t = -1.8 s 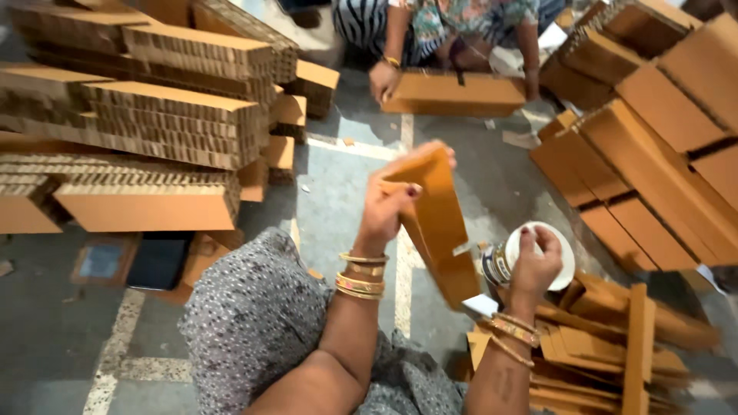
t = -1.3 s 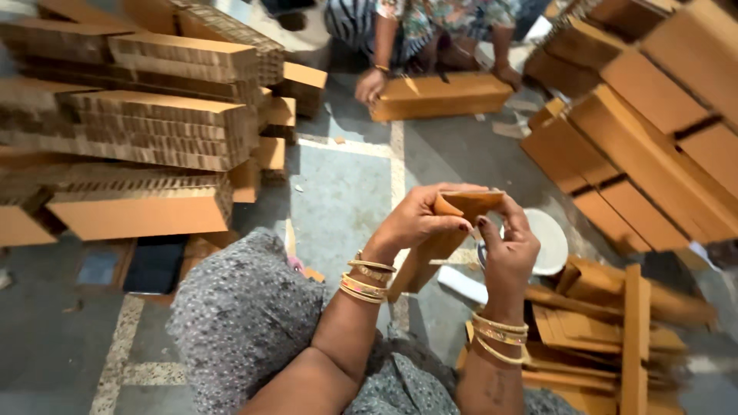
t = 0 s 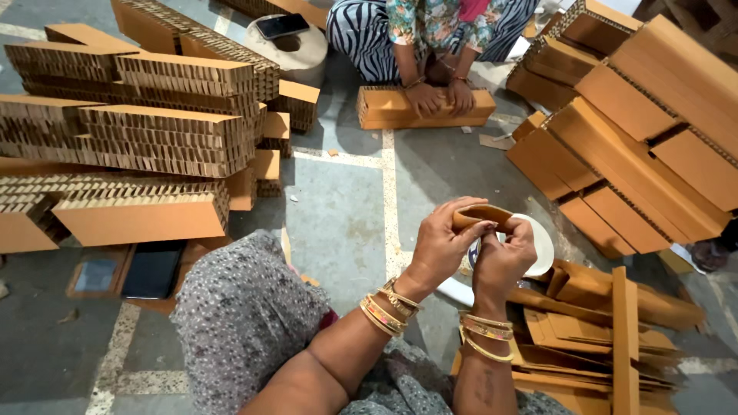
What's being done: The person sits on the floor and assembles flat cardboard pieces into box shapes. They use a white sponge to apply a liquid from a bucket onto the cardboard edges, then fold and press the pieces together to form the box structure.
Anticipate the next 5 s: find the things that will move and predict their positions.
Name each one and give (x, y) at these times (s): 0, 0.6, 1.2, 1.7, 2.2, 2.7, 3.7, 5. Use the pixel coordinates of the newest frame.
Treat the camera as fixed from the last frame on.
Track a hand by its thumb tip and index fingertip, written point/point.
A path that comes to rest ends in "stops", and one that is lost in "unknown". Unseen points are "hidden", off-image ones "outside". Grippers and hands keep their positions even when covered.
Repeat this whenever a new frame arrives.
folded brown cardboard strip: (480, 217) (479, 209) (450, 233) (398, 218) (366, 167) (365, 180) stops
folded brown cardboard strip: (625, 344) (625, 344) (625, 344) (625, 344) (625, 344) (625, 344) (639, 337) (553, 166)
left hand: (485, 224)/(482, 202) (483, 221)/(482, 203) (472, 213)/(469, 195) (402, 176)/(394, 172) (340, 178)/(332, 183) (375, 207)/(375, 207) (429, 230)/(426, 226) (449, 200)/(455, 195)
right hand: (486, 222)/(495, 225) (477, 227)/(480, 219) (463, 224)/(468, 224) (477, 234)/(483, 223) (478, 238)/(481, 232) (451, 406)/(457, 377) (632, 348)/(647, 336) (541, 264)/(546, 270)

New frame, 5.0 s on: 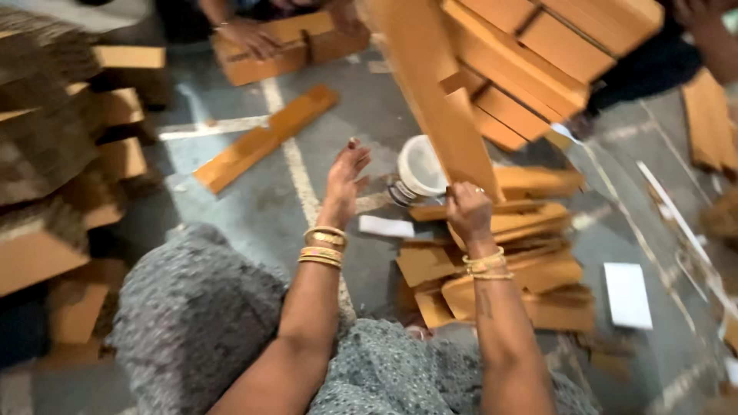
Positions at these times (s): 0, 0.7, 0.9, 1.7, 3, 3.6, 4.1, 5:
folded brown cardboard strip: (441, 92) (294, 148) (289, 146) (294, 169) (298, 180) (300, 182) (301, 181) (291, 168)
left hand: (351, 151)/(357, 143) (265, 159)/(298, 131) (261, 160)/(295, 132) (199, 167)/(213, 130) (314, 176)/(274, 125) (320, 174)/(275, 125) (324, 176)/(279, 126) (309, 169)/(277, 139)
right hand: (450, 191)/(455, 196) (402, 191)/(426, 167) (407, 186)/(423, 172) (391, 217)/(383, 216) (334, 218)/(324, 213) (350, 238)/(346, 237) (384, 241)/(388, 245) (408, 243)/(410, 244)

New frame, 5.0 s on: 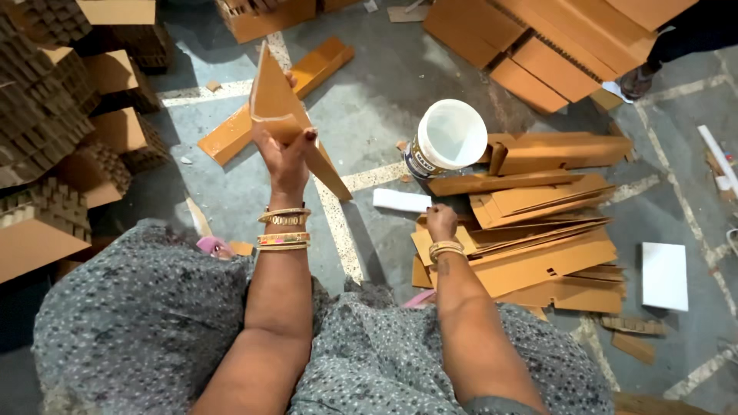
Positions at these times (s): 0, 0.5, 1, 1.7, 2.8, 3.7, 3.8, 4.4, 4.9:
folded brown cardboard strip: (294, 127) (309, 124) (310, 129) (295, 127) (339, 136) (401, 142) (434, 154) (499, 181) (420, 138)
white sponge: (402, 202) (393, 202) (391, 208) (402, 158) (465, 131) (433, 133) (442, 123) (500, 186) (500, 186)
left hand: (313, 128)/(279, 95) (326, 125)/(294, 74) (329, 131)/(297, 72) (299, 128)/(275, 107) (322, 128)/(303, 95) (437, 120)/(439, 76) (485, 138)/(488, 95) (540, 171)/(553, 131) (394, 129)/(393, 79)
right hand: (427, 204)/(430, 206) (411, 195)/(413, 190) (404, 203)/(402, 199) (411, 151)/(409, 153) (480, 146)/(493, 129) (461, 142)/(462, 144) (473, 134)/(470, 138) (538, 214)/(532, 211) (537, 193)/(543, 191)

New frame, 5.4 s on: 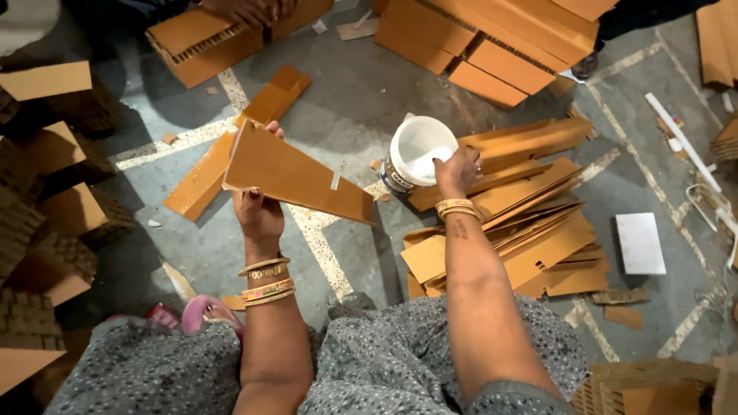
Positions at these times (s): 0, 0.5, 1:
folded brown cardboard strip: (302, 179) (297, 187) (319, 193)
white sponge: (430, 163) (455, 155) (472, 152)
left hand: (251, 189)/(245, 128) (230, 192)/(239, 138) (241, 184)/(241, 155)
right hand: (435, 164)/(457, 154) (482, 154)/(492, 160) (496, 175)/(488, 168)

